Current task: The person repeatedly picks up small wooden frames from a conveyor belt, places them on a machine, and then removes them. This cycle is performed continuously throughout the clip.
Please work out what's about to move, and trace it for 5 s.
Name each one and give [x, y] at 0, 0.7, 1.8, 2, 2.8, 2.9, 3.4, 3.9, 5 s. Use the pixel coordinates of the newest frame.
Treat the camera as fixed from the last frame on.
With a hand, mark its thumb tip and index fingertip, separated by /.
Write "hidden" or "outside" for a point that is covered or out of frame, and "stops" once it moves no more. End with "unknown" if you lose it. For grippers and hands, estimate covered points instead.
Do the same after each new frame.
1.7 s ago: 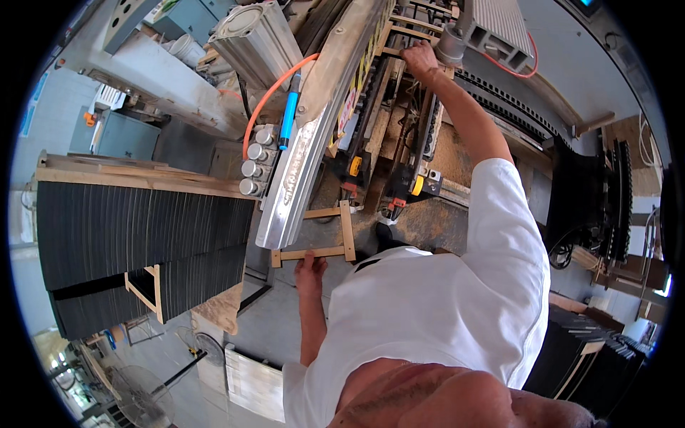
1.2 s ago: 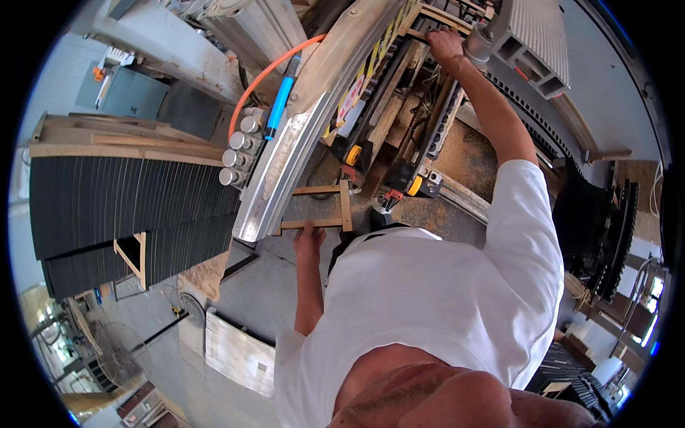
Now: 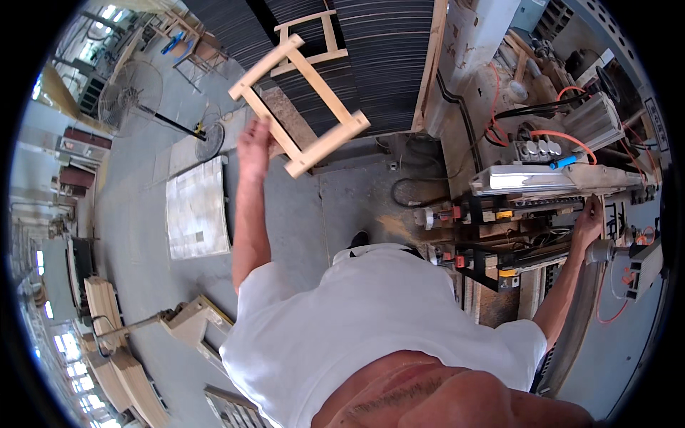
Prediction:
small wooden frame: [300, 105] [315, 43] [307, 43] stops
small wooden frame: [599, 215] [596, 222] [596, 222] [596, 222] [596, 222] [596, 222] [589, 207] [499, 244] [439, 198]
small wooden frame: hidden hidden outside outside [562, 352] [561, 345] [566, 312] [566, 229] [593, 216]
left hand: [268, 119]/[277, 118] [304, 42]/[292, 31] [396, 126]/[403, 120] [422, 226]/[430, 223] [539, 237]/[536, 238] [560, 231]/[553, 234] [575, 216]/[574, 219] [464, 232]/[462, 236] [409, 199]/[410, 203]
right hand: [588, 202]/[592, 196] [469, 253]/[475, 247] outside outside [540, 357]/[551, 354] [538, 350]/[547, 346] [545, 318]/[553, 312] [552, 230]/[556, 218] [582, 217]/[581, 212]

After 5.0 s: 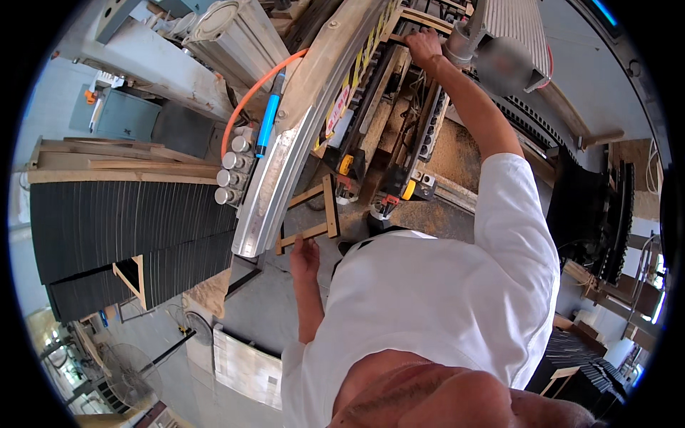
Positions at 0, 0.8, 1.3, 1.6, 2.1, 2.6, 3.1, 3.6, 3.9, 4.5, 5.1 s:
small wooden frame: [306, 214] [299, 234] [255, 276] [163, 327] [130, 248] [128, 281] stops
small wooden frame: [422, 32] [418, 28] [407, 41] [420, 43] [420, 43] [420, 43] [420, 43] [420, 43] [420, 43] [406, 30] [362, 194]
small wooden frame: [559, 380] [559, 380] [559, 380] [559, 380] [559, 380] [559, 380] [549, 385] [583, 261] [518, 164] [502, 163] [410, 80]
left hand: [298, 237]/[302, 237] [297, 251]/[302, 252] [258, 299]/[263, 297] [171, 351]/[172, 341] [121, 269]/[125, 268] [155, 297]/[155, 289] [340, 259]/[342, 254] [334, 237]/[336, 233] [379, 171]/[379, 167] [411, 45]/[413, 44] [342, 210]/[348, 211]
right hand: [415, 47]/[410, 44] [416, 44]/[415, 44] [391, 64]/[392, 50] [330, 232]/[325, 227] [346, 260]/[346, 252] [383, 255]/[383, 244] [539, 391]/[546, 391] [550, 301]/[565, 293] [521, 193]/[529, 176] [507, 189]/[509, 176] [409, 100]/[399, 89]

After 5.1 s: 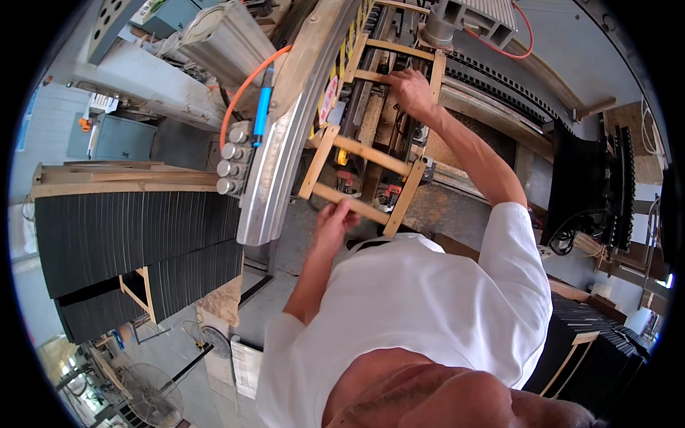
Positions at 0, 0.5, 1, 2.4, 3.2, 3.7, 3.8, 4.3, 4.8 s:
small wooden frame: [362, 180] [308, 227] [313, 226] [157, 311] [135, 297] stops
small wooden frame: [396, 66] [402, 26] stops
small wooden frame: [569, 363] [569, 363] [569, 363] hidden hidden [561, 368] [570, 357] [578, 226] [511, 119]
left hand: [345, 200]/[351, 201] [304, 246]/[307, 246] [311, 240]/[314, 243] [155, 337]/[156, 328] [134, 315]/[133, 309] [341, 242]/[345, 239] [346, 238]/[349, 235] [349, 222]/[352, 220] [398, 89]/[400, 94]
right hand: [397, 85]/[386, 76] [403, 45]/[396, 42] [403, 34]/[396, 32] [350, 140]/[342, 129] [360, 234]/[358, 222] [565, 339]/[574, 339] [561, 362]/[568, 362] [557, 270]/[568, 258] [514, 157]/[517, 144]

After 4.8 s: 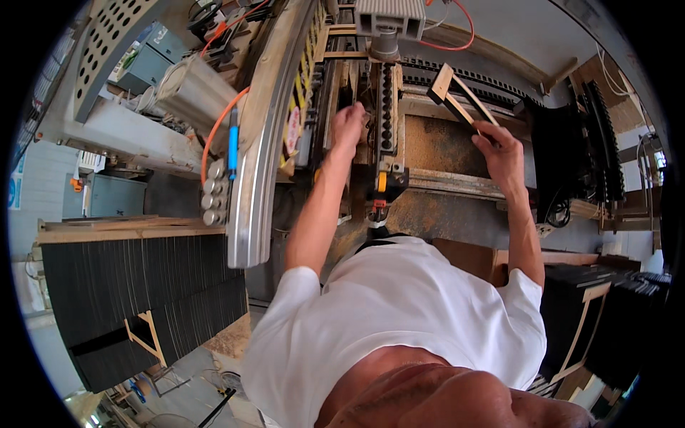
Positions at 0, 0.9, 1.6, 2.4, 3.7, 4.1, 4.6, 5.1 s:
small wooden frame: [342, 43] [353, 156] [302, 249] [312, 249] [162, 351] [142, 311] [140, 333] [143, 337]
small wooden frame: [467, 105] [360, 87] [352, 63] [344, 42] stops
left hand: [361, 105]/[364, 111] [343, 182]/[348, 182] [304, 268]/[307, 270] [316, 266]/[320, 269] [163, 377]/[167, 369] [137, 334]/[142, 332] [156, 324]/[143, 319] [172, 332]/[170, 324]
right hand: [478, 140]/[478, 126] [365, 104]/[358, 98] [359, 80]/[351, 79] [345, 58]/[342, 58] [318, 123]/[311, 114] [340, 221]/[336, 215] [344, 230]/[341, 223] [439, 230]/[440, 218]

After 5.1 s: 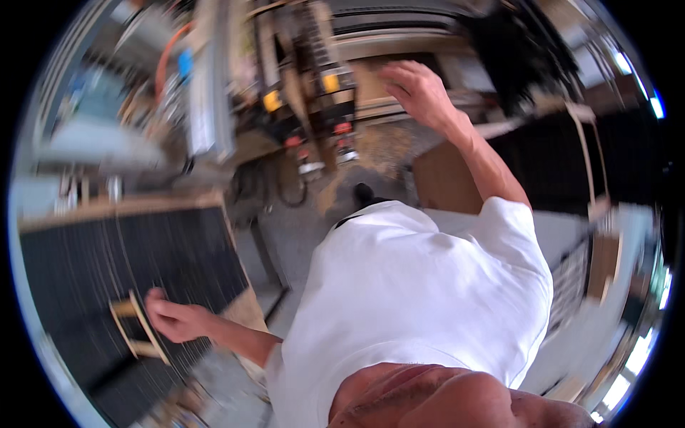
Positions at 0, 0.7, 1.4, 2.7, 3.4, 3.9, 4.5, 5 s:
small wooden frame: outside outside outside [280, 162] [285, 198] [288, 215] [292, 287] [281, 346]
small wooden frame: [589, 160] [569, 99] [415, 25] [271, 7] outside stops
left hand: [157, 295]/[155, 288] [331, 155]/[330, 150] [280, 16]/[286, 22] [289, 196]/[294, 196] [295, 221]/[300, 220] [298, 234]/[304, 233] [299, 304]/[300, 303] [292, 355]/[294, 349]
right hand: [394, 88]/[389, 77] [564, 124]/[568, 111] [430, 40]/[426, 32] [279, 20]/[275, 19] [274, 11]/[270, 12] [274, 9]/[271, 10] [275, 59]/[268, 53] [344, 208]/[337, 202]

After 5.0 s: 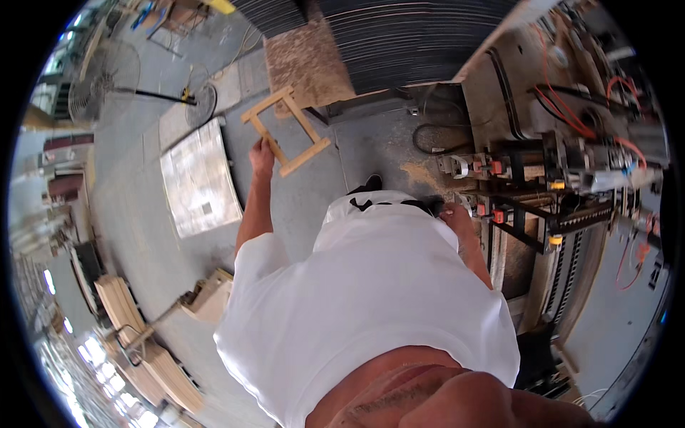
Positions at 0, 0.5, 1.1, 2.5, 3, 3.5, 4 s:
small wooden frame: [285, 131] [320, 78] stops
small wooden frame: [621, 196] [621, 196] [621, 196] [621, 196] [621, 196] [621, 196] [600, 219]
small wooden frame: hidden hidden hidden outside [511, 427] [587, 321] [602, 239]
left hand: [266, 140]/[273, 141] [304, 80]/[307, 82] [313, 84]/[307, 83] [391, 154]/[396, 146] [506, 203]/[509, 199] [607, 196]/[600, 193] [573, 201]/[569, 204]
right hand: [441, 215]/[444, 207] [446, 234]/[446, 233] [437, 245]/[438, 243] [476, 427]/outside [497, 426]/outside [560, 333]/[568, 330] [587, 251]/[592, 244]

